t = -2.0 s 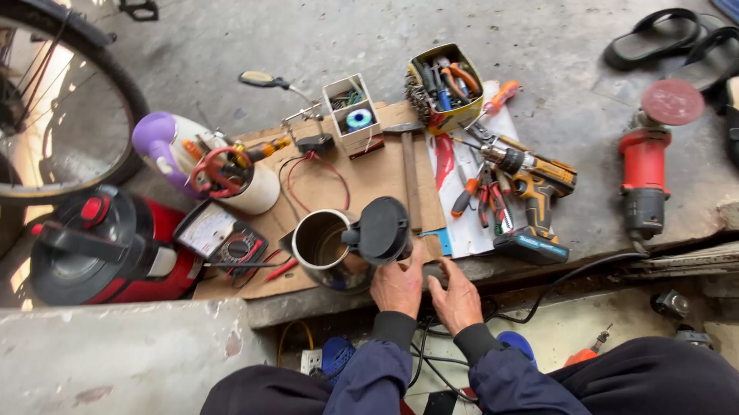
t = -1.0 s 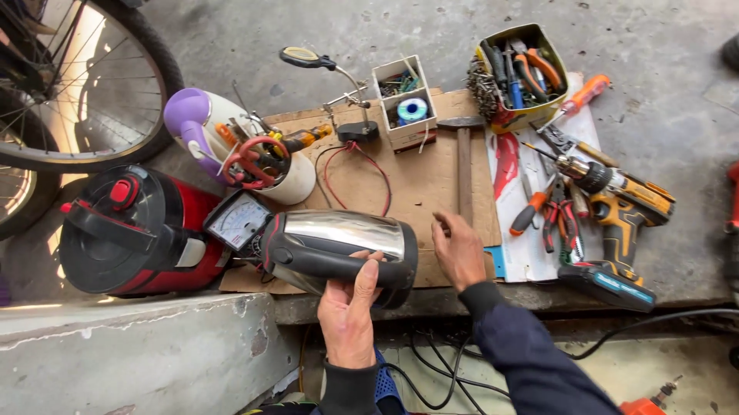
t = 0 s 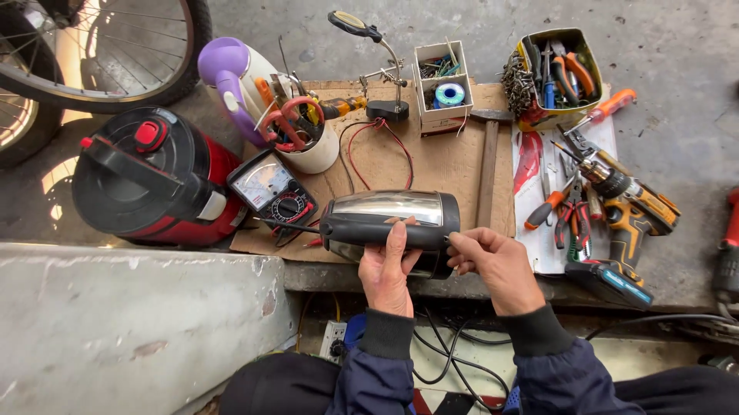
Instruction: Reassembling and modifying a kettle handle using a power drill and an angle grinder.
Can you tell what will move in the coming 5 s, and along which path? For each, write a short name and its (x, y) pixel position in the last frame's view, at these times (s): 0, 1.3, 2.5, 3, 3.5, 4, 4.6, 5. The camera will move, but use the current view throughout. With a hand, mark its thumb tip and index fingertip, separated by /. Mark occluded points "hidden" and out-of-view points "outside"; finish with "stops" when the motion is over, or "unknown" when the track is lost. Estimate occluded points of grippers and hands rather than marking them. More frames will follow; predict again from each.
yellow and black cordless drill: (628, 211) (628, 211) (627, 201) (667, 199) outside (626, 193) (646, 205) (656, 231)
left hand: (402, 227)/(398, 220) (409, 243)/(402, 233) (391, 234)/(393, 222) (383, 227)/(389, 220) (387, 219)/(390, 212) (381, 225)/(391, 217) (388, 216)/(396, 207) (386, 211)/(396, 205)
right hand: (455, 238)/(453, 242) (459, 247)/(459, 248) (616, 222)/(630, 233) (644, 225)/(654, 224) outside (610, 206)/(600, 168) (639, 227)/(624, 201) (607, 276)/(617, 272)

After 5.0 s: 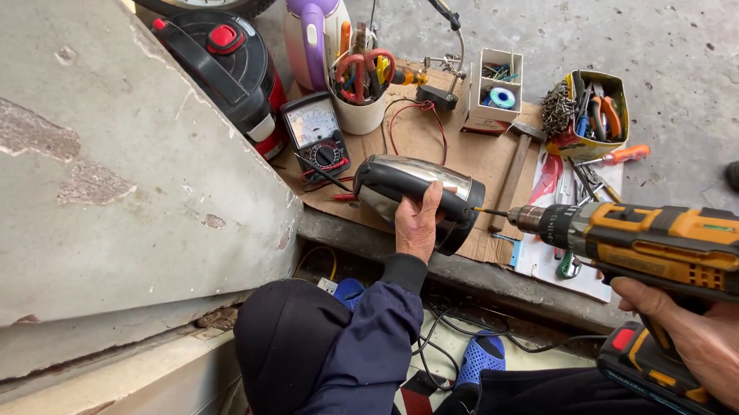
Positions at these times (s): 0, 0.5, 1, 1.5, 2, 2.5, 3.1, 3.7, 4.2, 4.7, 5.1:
yellow and black cordless drill: (658, 265) (641, 258) (638, 254) (634, 248) (635, 249) (624, 243) (541, 191) (531, 184) stops
right hand: (621, 287)/(625, 289) (601, 285)/(614, 257) (598, 282)/(608, 249) (597, 269)/(609, 248) (596, 276)/(609, 252) (588, 278)/(602, 239) (549, 243)/(563, 204) (560, 221)/(557, 208) (552, 226)/(540, 203) (545, 215)/(553, 204) (546, 227)/(554, 205)

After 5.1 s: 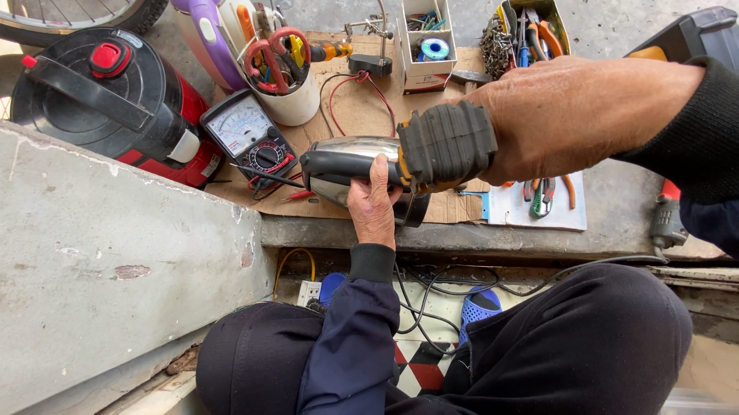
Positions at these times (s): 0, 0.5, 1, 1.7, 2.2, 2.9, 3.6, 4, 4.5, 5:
steel electric kettle with black handle: (359, 176) (358, 175) (358, 172) (358, 169) (358, 166) (365, 173) (378, 185) (405, 154) (422, 147) (425, 149)
yellow and black cordless drill: (456, 143) (455, 144) (449, 145) (447, 151) (449, 153) (469, 181) (681, 184) (600, 213) (644, 189) (644, 189)
left hand: (380, 163)/(384, 165) (379, 162)/(384, 166) (385, 156)/(379, 157) (389, 154)/(384, 156) (390, 156)/(384, 157) (381, 169)/(385, 164) (369, 191)/(347, 178) (431, 171)/(416, 162) (486, 203)/(473, 185) (453, 154)/(409, 119)
right hand: (487, 175)/(492, 149) (489, 173)/(478, 141) (488, 172)/(479, 150) (507, 160)/(496, 142) (504, 160)/(480, 139) (501, 195)/(454, 178) (679, 170)/(668, 164) (615, 189)/(598, 188) (621, 199)/(623, 181) (450, 208)/(466, 178)

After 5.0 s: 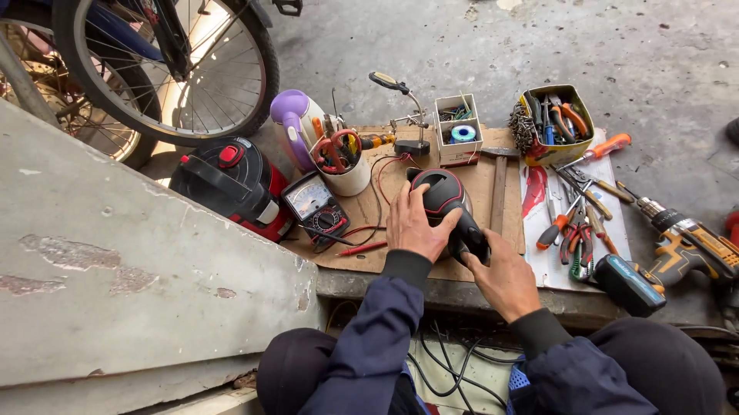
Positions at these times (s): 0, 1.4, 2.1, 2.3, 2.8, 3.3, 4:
left hand: (461, 212)/(427, 186) (459, 223)/(461, 207) (455, 227)/(459, 205) (462, 228)/(459, 204) (459, 228)/(459, 203) (459, 228)/(461, 198) (460, 227)/(458, 203)
right hand: (468, 257)/(484, 232) (487, 246)/(500, 254) (485, 245)/(496, 252) (485, 245)/(496, 252) (485, 243)/(495, 250) (490, 242)/(497, 241) (489, 241)/(496, 236)

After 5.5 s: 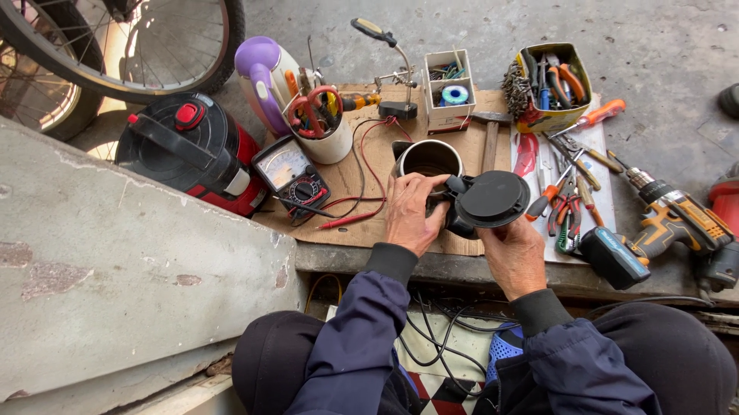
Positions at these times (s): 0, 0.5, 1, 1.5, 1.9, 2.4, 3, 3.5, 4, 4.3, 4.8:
steel electric kettle with black handle: (434, 187) (435, 191) (435, 189) (435, 187) (436, 190) (433, 189) (439, 187) (441, 188) (451, 192) (449, 194) (442, 194)
left hand: (449, 205)/(447, 179) (457, 196)/(433, 176) (411, 171)/(402, 146) (446, 178)/(415, 141) (444, 181)/(416, 145) (441, 181)/(419, 158) (454, 193)/(408, 147) (457, 191)/(411, 146) (468, 225)/(449, 215) (450, 227)/(448, 218) (448, 225)/(450, 226)
right hand: (478, 220)/(483, 220) (470, 226)/(481, 209) (470, 225)/(483, 207) (471, 223)/(484, 205) (472, 224)/(484, 207) (469, 223)/(481, 207) (466, 219)/(457, 222) (492, 211)/(464, 223) (464, 262)/(476, 231) (445, 284)/(466, 239) (439, 288)/(459, 245)

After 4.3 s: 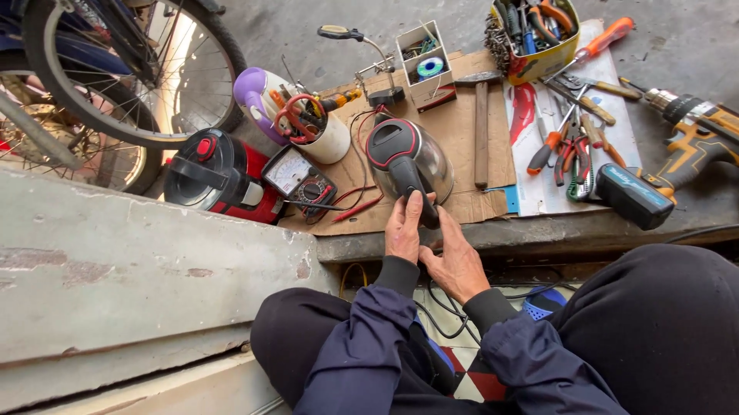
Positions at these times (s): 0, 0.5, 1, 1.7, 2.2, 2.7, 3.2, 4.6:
steel electric kettle with black handle: (409, 166) (405, 168) (400, 164) (383, 165) (374, 162) (373, 167) (372, 164) (391, 172)
left hand: (416, 196)/(420, 190) (413, 195)/(423, 196) (419, 200)/(424, 195) (402, 195)/(420, 204) (398, 192)/(409, 196) (384, 174)/(411, 194) (391, 167)/(413, 194) (450, 217)/(435, 183)
right hand: (419, 250)/(437, 205) (420, 256)/(436, 212) (421, 255)/(438, 215) (436, 214)/(446, 173) (483, 163)/(490, 151) (470, 171)/(477, 159) (412, 141)/(418, 123) (444, 188)/(450, 163)

